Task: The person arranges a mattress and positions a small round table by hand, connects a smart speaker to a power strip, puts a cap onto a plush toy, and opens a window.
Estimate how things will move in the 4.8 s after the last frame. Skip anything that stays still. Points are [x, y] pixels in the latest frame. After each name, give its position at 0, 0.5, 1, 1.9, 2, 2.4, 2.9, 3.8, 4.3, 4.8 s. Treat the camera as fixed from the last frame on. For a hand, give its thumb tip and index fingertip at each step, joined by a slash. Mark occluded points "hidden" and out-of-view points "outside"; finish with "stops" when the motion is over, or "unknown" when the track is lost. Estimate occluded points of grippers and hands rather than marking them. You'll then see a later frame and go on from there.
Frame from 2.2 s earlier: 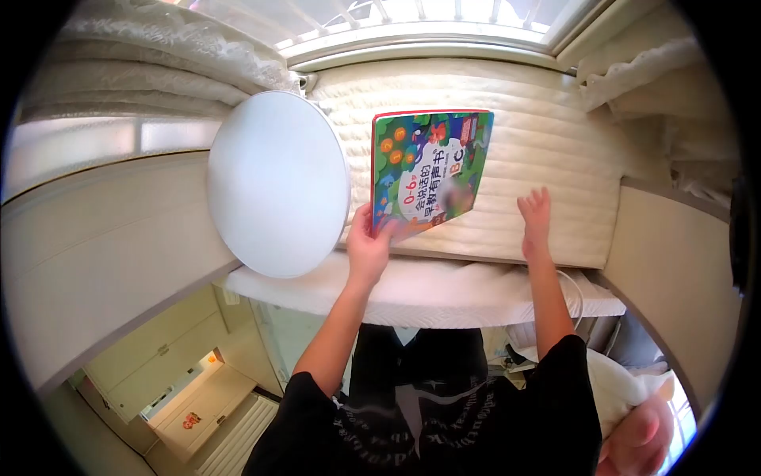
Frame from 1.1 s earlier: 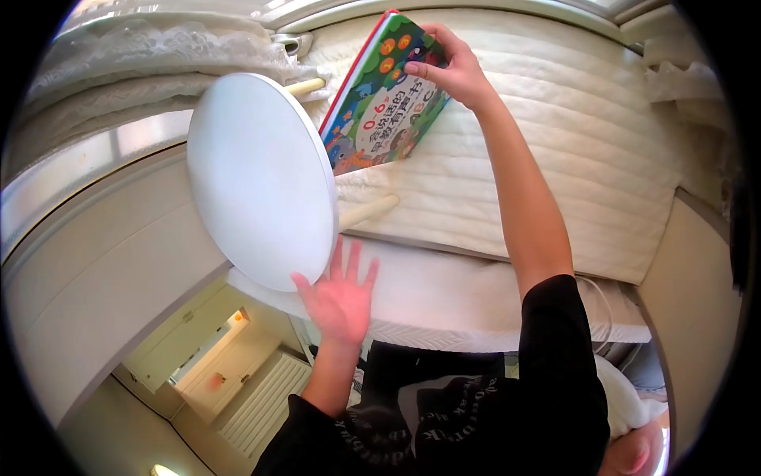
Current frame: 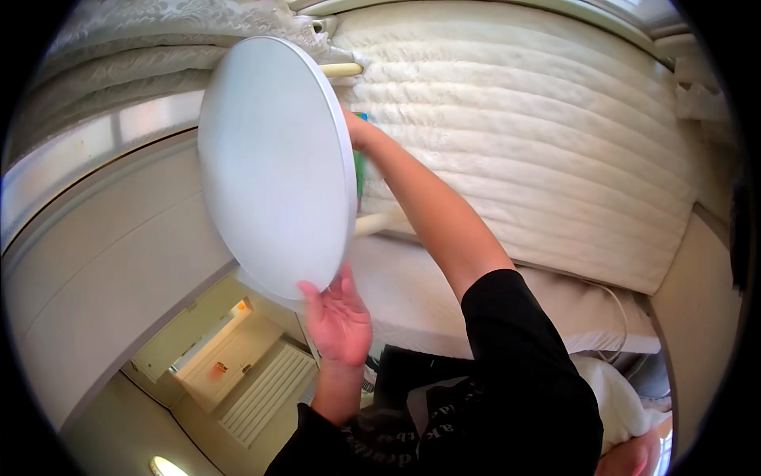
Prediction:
colorful children's book: [359, 161] hidden hidden hidden hidden hidden hidden hidden hidden [385, 215]
small round white table: [277, 167] [297, 167] [301, 170] [294, 167] [304, 161] [318, 158] [312, 156] [319, 138] stops
left hand: [297, 284]/[320, 257] [322, 281]/[343, 254] [307, 280]/[318, 255] [262, 277]/[239, 259] [264, 267]/[247, 247] [270, 263]/[253, 241] [261, 250]/[231, 229] [339, 295]/[340, 260] [379, 222]/[374, 205] [379, 218]/[376, 212]
right hand: [298, 130]/[288, 112] [368, 125]/[367, 103] [406, 231]/[398, 210] [309, 232]/[308, 210] [314, 214]/[313, 195] [336, 211]/[335, 193] [332, 225]/[330, 206] [422, 327]/[429, 319] [429, 320]/[435, 314] [430, 314]/[441, 306]

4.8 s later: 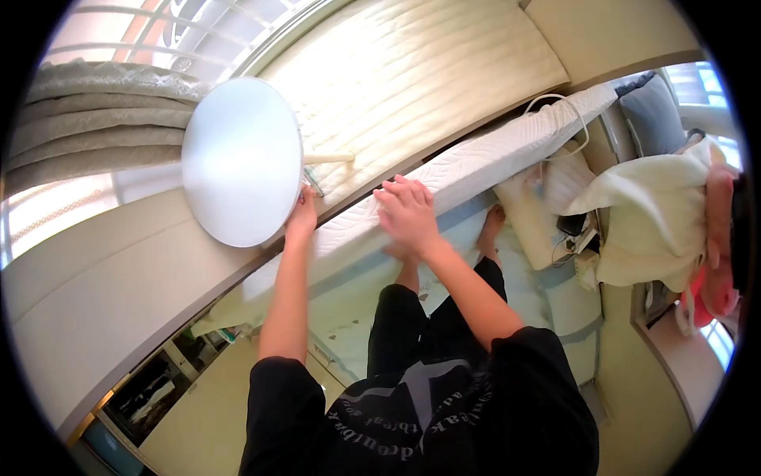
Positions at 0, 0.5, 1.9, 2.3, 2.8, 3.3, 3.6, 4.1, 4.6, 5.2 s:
colorful children's book: [313, 184] [316, 148] hidden hidden hidden hidden hidden [268, 105] stops
black smart speaker with orange light ring: [572, 223] [572, 223] [572, 223] [572, 223] [572, 223] [572, 223] [572, 223] [572, 223] [572, 223] [547, 211]
left hand: [307, 185]/[308, 191] [295, 187]/[295, 189] [254, 235]/[256, 235] [255, 231]/[257, 232] [254, 229]/[257, 229] [255, 228]/[258, 229] [254, 226]/[257, 227] [219, 187]/[222, 192] [419, 134]/[426, 129] [488, 204]/[490, 204]
right hand: [382, 211]/[379, 193] [382, 211]/[379, 191] [311, 205]/[300, 191] [308, 206]/[300, 192] [300, 190]/[299, 181] [292, 182]/[295, 175] [288, 178]/[294, 172] [332, 133]/[335, 111] [483, 201]/[498, 188] [540, 210]/[560, 222]

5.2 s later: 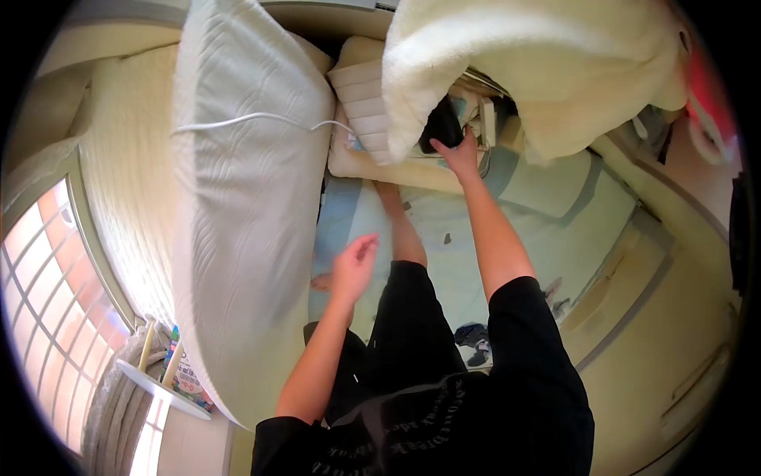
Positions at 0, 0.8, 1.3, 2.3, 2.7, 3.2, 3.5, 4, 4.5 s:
black smart speaker with orange light ring: [442, 126] [443, 142] [402, 199] [261, 377] outside outside outside outside outside
white power strip with black adapter: [487, 123] [487, 123] [487, 123] [534, 169] [541, 291] hidden hidden hidden hidden
thin black power cord: [469, 155] [469, 155] [447, 205] [452, 249] [427, 267] [362, 373] [228, 441] [166, 455] [143, 414]
left hand: [371, 246]/[375, 236] [429, 166]/[406, 154] [374, 195]/[395, 193] [249, 340]/[297, 316] [187, 473]/[185, 443] outside outside outside outside
right hand: [433, 144]/[467, 124] [443, 178]/[465, 155] [484, 174]/[483, 171] [523, 183]/[537, 178] [561, 301]/[587, 280] unknown

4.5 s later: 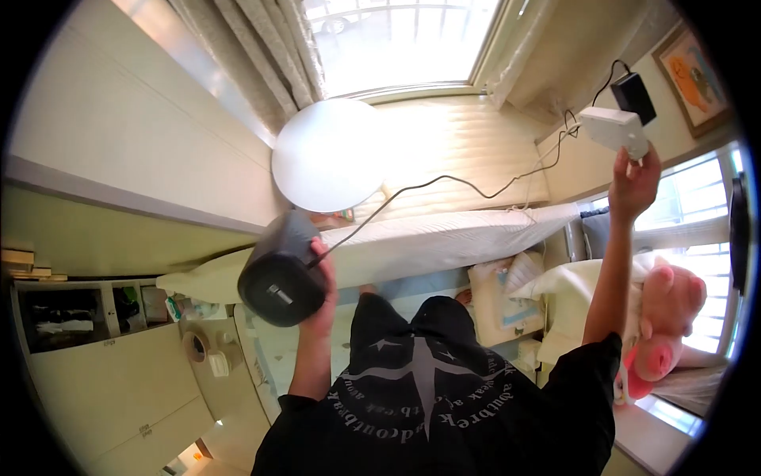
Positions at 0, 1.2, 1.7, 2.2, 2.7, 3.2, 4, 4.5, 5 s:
black smart speaker with orange light ring: [285, 270] [276, 235] [289, 208] [287, 186] [298, 183] [307, 188] [323, 187] [364, 131] [309, 127]
white power strip with black adapter: [614, 131] [541, 122] [541, 115] [497, 93] [445, 110] [446, 145] [447, 157] stops
thin black power cord: [470, 186] [431, 165] [429, 137] [434, 121] [395, 121] [395, 147] [396, 152] [421, 114] [391, 101]
left hand: [284, 266]/[315, 240] [286, 224]/[320, 202] [292, 195]/[309, 174] [290, 173]/[297, 146] [291, 188]/[289, 151] [295, 180]/[306, 151] [303, 171]/[314, 147] [377, 177]/[340, 102] [358, 133]/[291, 123]
right hand: [621, 147]/[639, 137] [556, 117]/[561, 112] [556, 97]/[548, 90] [508, 74]/[500, 70] [456, 106]/[449, 99] [446, 156]/[438, 151] [439, 168]/[435, 158] [410, 176]/[367, 124] [335, 159]/[342, 94]

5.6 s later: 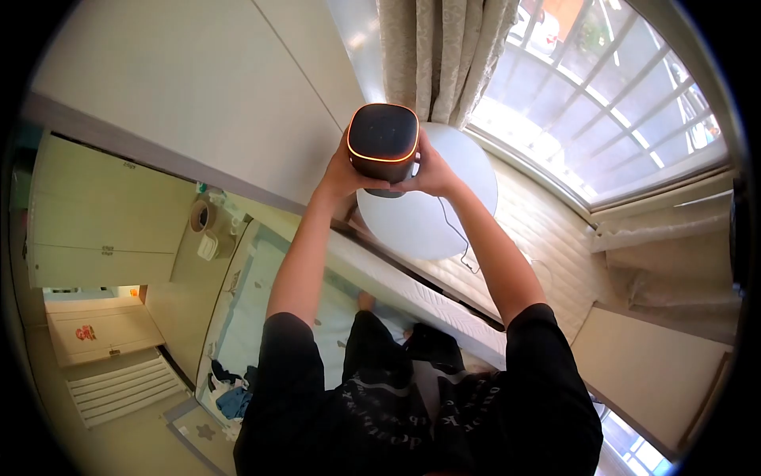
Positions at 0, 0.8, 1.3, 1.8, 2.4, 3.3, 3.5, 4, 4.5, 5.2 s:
white power strip with black adapter: [515, 262] [515, 262] [515, 262] [515, 262] [515, 262] [515, 262] [512, 263] [504, 291] [484, 310] [535, 252]
thin black power cord: [461, 240] hidden hidden [442, 223] [414, 272] [362, 247] [364, 269] [384, 275] [356, 268] [378, 237]
left hand: [388, 186]/[365, 121] [371, 169]/[344, 137] [369, 168]/[336, 143] [379, 213]/[363, 190] [412, 247]/[415, 245] [350, 225]/[346, 215] [350, 237]/[355, 234] [356, 257]/[363, 254] [330, 236]/[340, 225] [316, 217]/[321, 203]
right hand: [393, 187]/[403, 121] [372, 172]/[394, 122] [373, 173]/[395, 123] [488, 219]/[492, 209] [417, 282]/[417, 279] [511, 272]/[512, 254] [512, 268]/[511, 254] [501, 305]/[508, 284] [474, 337]/[481, 294] [543, 309]/[525, 221]

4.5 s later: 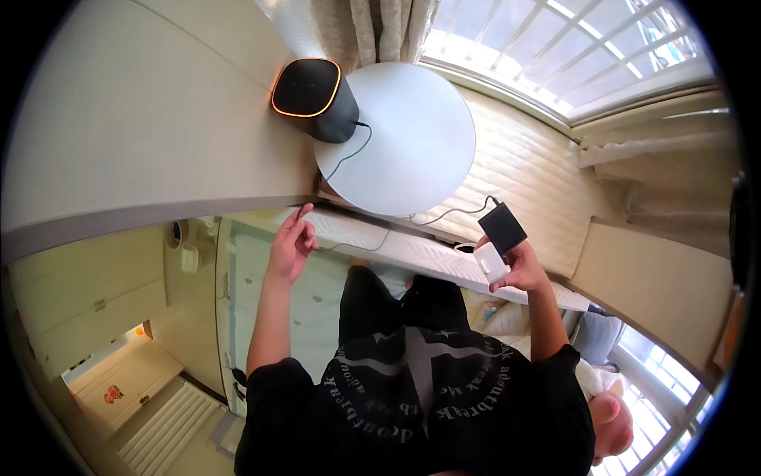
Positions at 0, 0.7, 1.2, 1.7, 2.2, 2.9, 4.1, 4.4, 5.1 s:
white power strip with black adapter: [492, 261] [570, 205] [376, 184] [375, 235] [389, 273] [345, 232] [372, 179] [371, 175] [388, 177]
thin black power cord: [339, 245] [353, 205] [305, 200] [341, 164] [296, 182] [318, 167] [329, 161] [325, 161] [323, 163]
left hand: [300, 220]/[308, 203] [278, 204]/[280, 186] [288, 201]/[284, 187] [390, 209]/[356, 167] [304, 196]/[300, 182] [317, 172]/[310, 152] [314, 153]/[328, 146] [309, 167]/[316, 175] [385, 192]/[395, 165]
right hand: [489, 292]/[485, 243] [591, 284]/[544, 166] [380, 205]/[376, 164] [386, 253]/[375, 213] [404, 287]/[389, 251] [350, 249]/[349, 219] [371, 195]/[380, 168] [369, 191]/[381, 163] [411, 201]/[422, 169]

